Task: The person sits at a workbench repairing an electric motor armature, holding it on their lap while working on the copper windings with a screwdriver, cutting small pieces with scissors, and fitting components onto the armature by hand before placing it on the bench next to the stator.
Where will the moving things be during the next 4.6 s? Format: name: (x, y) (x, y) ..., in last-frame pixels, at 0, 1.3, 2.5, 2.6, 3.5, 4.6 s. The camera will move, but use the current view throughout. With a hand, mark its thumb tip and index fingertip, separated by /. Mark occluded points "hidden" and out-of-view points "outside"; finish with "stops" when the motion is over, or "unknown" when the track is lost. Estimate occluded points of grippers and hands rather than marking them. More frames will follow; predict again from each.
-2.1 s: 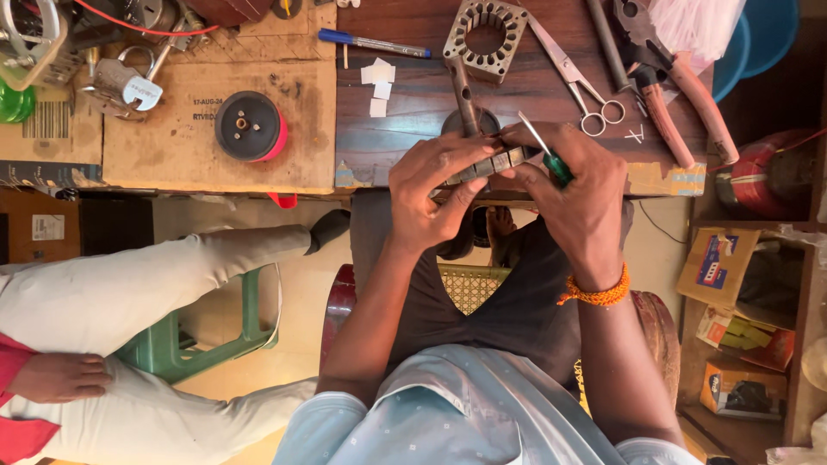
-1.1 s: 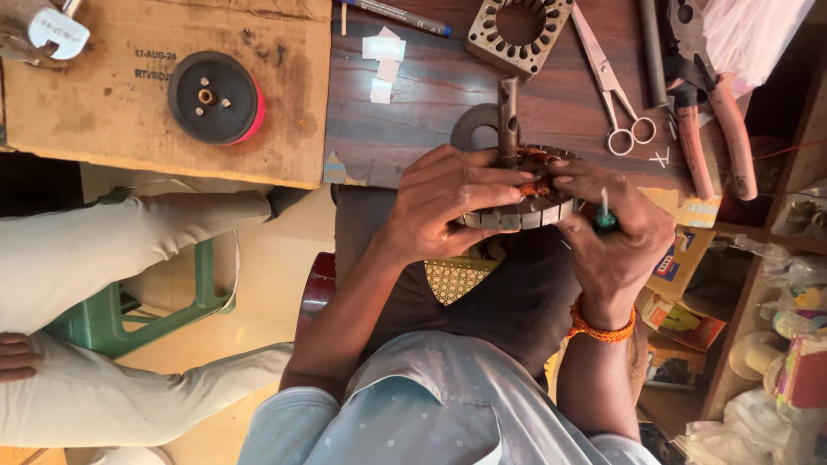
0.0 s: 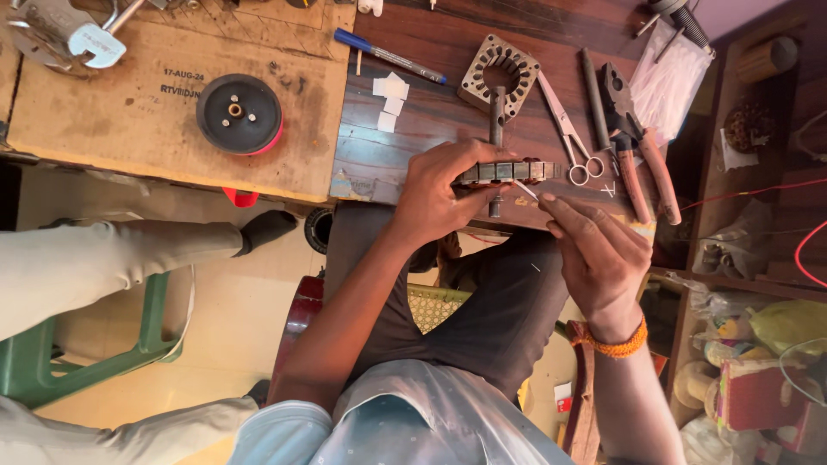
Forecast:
round motor armature with copper windings and shaft: (500, 172) (507, 167) (493, 155) (493, 159) (496, 166) (499, 172)
green-handled screwdriver: (538, 199) hidden (573, 202) (578, 182) (678, 224) (627, 182)
left hand: (505, 189)/(508, 154) (514, 183)/(518, 147) (492, 171)/(489, 131) (491, 174)/(490, 134) (495, 184)/(499, 148) (496, 191)/(510, 150)
right hand: (556, 218)/(551, 191) (577, 225)/(534, 181) (589, 202)/(585, 194) (587, 190)/(594, 171) (665, 224)/(788, 174) (588, 193)/(657, 143)

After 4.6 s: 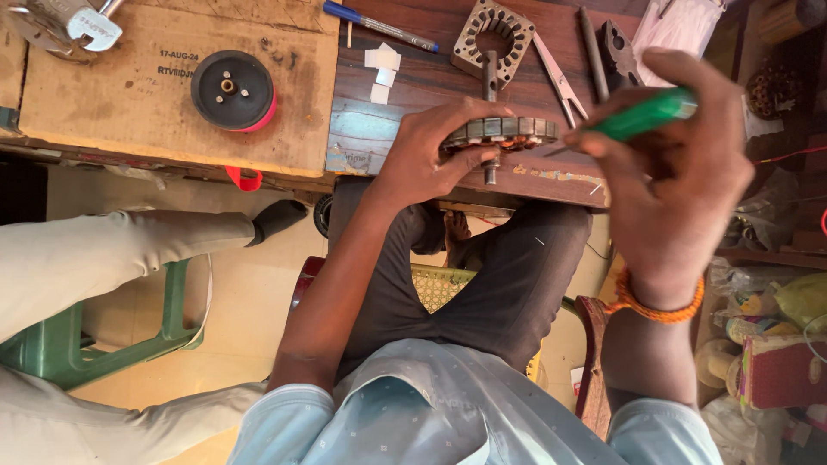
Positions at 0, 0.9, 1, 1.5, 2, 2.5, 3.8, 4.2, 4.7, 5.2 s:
round motor armature with copper windings and shaft: (495, 133) (490, 132) (492, 129) (493, 124) (486, 127) (496, 123) (511, 123) (501, 125) (495, 124) (493, 109)
green-handled screwdriver: (620, 125) (577, 127) (582, 132) (620, 118) (606, 121) (596, 119) (579, 75) (583, 60) stops
left hand: (493, 154)/(504, 108) (493, 149)/(503, 108) (494, 148)/(503, 106) (490, 143)/(493, 100) (483, 144)/(484, 101) (494, 143)/(513, 97) (507, 142)/(515, 103) (498, 142)/(502, 101) (492, 139)/(500, 96) (493, 128)/(500, 92)
right hand: (582, 142)/(649, 79) (544, 134)/(609, 76) (554, 135)/(627, 80) (608, 122)/(729, 67) (589, 116)/(676, 85) (578, 110)/(652, 89) (576, 85)/(601, 58) (531, 154)/(539, 144) (527, 140)/(517, 137) (519, 118)/(514, 124)

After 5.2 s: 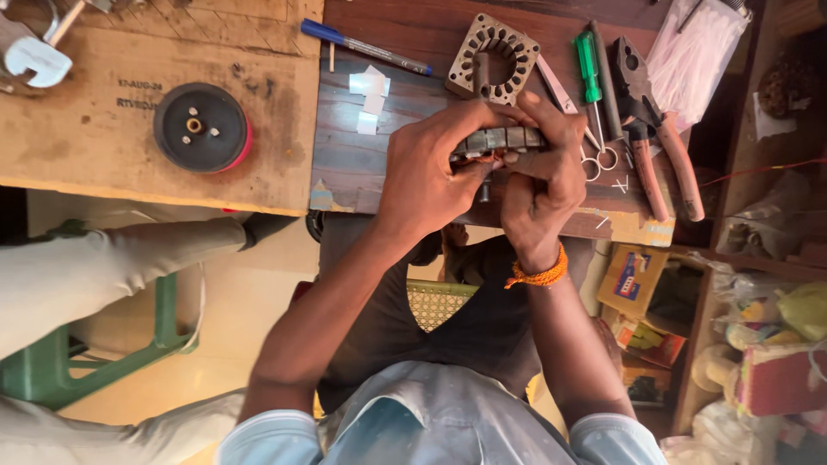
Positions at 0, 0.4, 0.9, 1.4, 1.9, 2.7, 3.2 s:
round motor armature with copper windings and shaft: (495, 141) (485, 143) (480, 165) (495, 167) (501, 140) (490, 122) (490, 110)
left hand: (495, 161)/(502, 125) (486, 172)/(496, 106) (478, 183)/(472, 147) (495, 185)/(483, 142) (500, 165)/(486, 117) (447, 132)/(418, 57) (367, 148)/(357, 113)
right hand: (522, 149)/(518, 159) (525, 154)/(513, 157) (504, 168)/(501, 179) (512, 178)/(521, 180) (510, 168)/(520, 154) (519, 133)/(588, 83) (531, 123)/(533, 61)

